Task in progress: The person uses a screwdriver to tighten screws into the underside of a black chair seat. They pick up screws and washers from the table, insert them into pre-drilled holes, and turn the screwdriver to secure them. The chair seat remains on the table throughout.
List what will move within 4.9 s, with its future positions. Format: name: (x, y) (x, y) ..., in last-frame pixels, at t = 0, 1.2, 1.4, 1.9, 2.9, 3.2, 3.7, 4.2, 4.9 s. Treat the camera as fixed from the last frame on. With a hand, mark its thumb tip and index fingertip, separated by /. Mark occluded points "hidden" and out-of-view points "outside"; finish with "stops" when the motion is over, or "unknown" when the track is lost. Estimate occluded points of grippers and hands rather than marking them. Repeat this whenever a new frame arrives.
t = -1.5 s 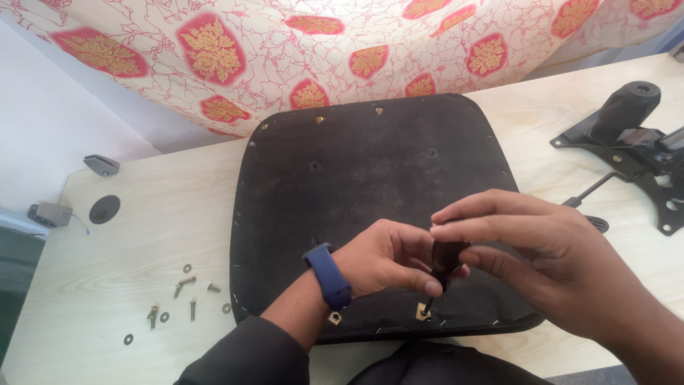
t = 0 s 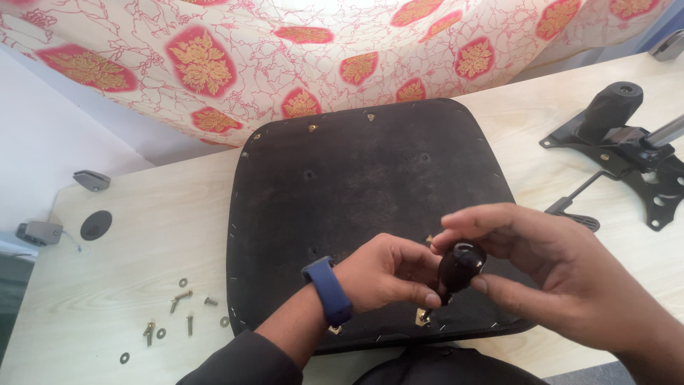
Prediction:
black-handled screwdriver: (451, 276) (454, 273) (455, 276) (450, 277) (473, 250) (479, 218) (439, 220) (429, 221) (426, 221)
small metal screw: (425, 320) (423, 320) (421, 319) (426, 323) (424, 309) (409, 274) (237, 236) (194, 285) (195, 287)
left hand: (436, 304)/(453, 275) (436, 296)/(453, 267) (438, 293)/(452, 271) (437, 299)/(449, 273) (428, 317)/(430, 312) (414, 284)/(418, 275) (246, 243)/(240, 232) (199, 288)/(194, 282) (207, 289)/(199, 279)
right hand: (480, 289)/(451, 229) (469, 279)/(448, 235) (464, 291)/(447, 244) (459, 293)/(445, 243) (505, 229)/(498, 197) (540, 181)/(538, 167) (484, 210)/(495, 208) (459, 232)/(473, 215) (465, 237)/(469, 213)

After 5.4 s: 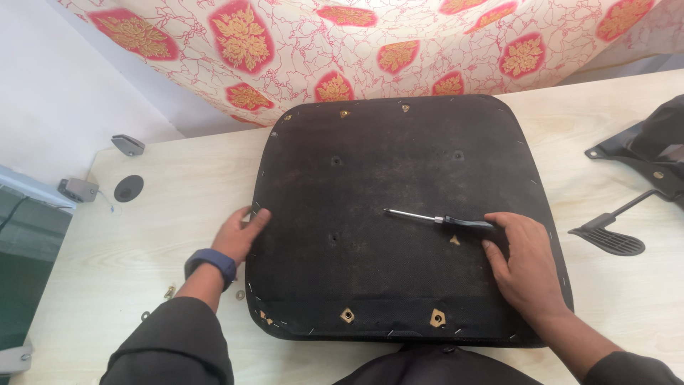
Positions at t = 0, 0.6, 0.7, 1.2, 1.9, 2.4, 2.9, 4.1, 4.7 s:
black-handled screwdriver: (449, 220) (460, 205) (460, 203) (464, 188) (430, 231) (434, 213) (436, 207) (429, 208) (426, 211)
black chair seat: (402, 216) (413, 213) (416, 214) (417, 220) (416, 213) (411, 212) (409, 213) (408, 213) (405, 218)
left hand: (268, 209)/(256, 209) (295, 236)/(278, 228) (297, 241)/(283, 232) (308, 260)/(292, 244) (292, 208)/(266, 171) (293, 217)/(261, 179) (296, 205)/(260, 145) (277, 214)/(257, 158) (283, 207)/(255, 163)
right hand: (486, 241)/(490, 219) (497, 221)/(499, 200) (500, 221)/(501, 196) (501, 204)/(504, 183) (464, 257)/(472, 237) (466, 237)/(474, 218) (469, 231)/(475, 213) (460, 232)/(469, 215) (457, 234)/(467, 218)

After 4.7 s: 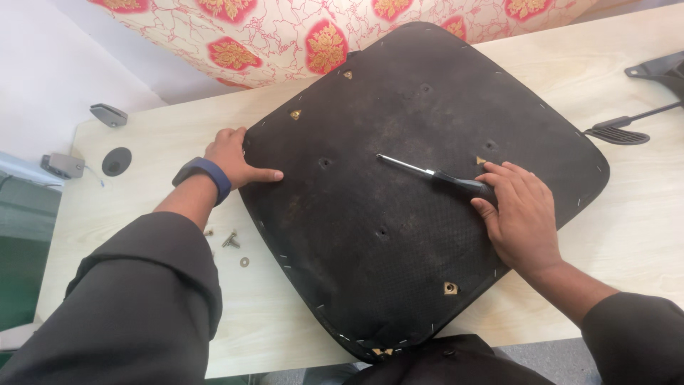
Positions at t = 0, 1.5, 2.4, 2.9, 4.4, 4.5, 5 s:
black-handled screwdriver: (437, 175) (453, 176) (467, 144) (456, 131) (302, 122) (303, 122) (295, 126)
black chair seat: (415, 184) (421, 196) (442, 216) (456, 208) (432, 199) stops
small metal screw: (348, 75) (348, 75) (348, 75) (348, 75) (276, 170) stops
left hand: (278, 180)/(244, 134) (264, 219)/(241, 185) (283, 277)/(256, 290) (325, 306)/(297, 324) (323, 173)/(317, 159) (324, 173)/(317, 160) (325, 167)/(320, 163)
right hand: (473, 199)/(483, 181) (491, 194)/(496, 175) (506, 164)/(512, 143) (493, 151)/(501, 128) (296, 116)/(292, 76) (297, 117)/(293, 78) (289, 130)/(283, 85)

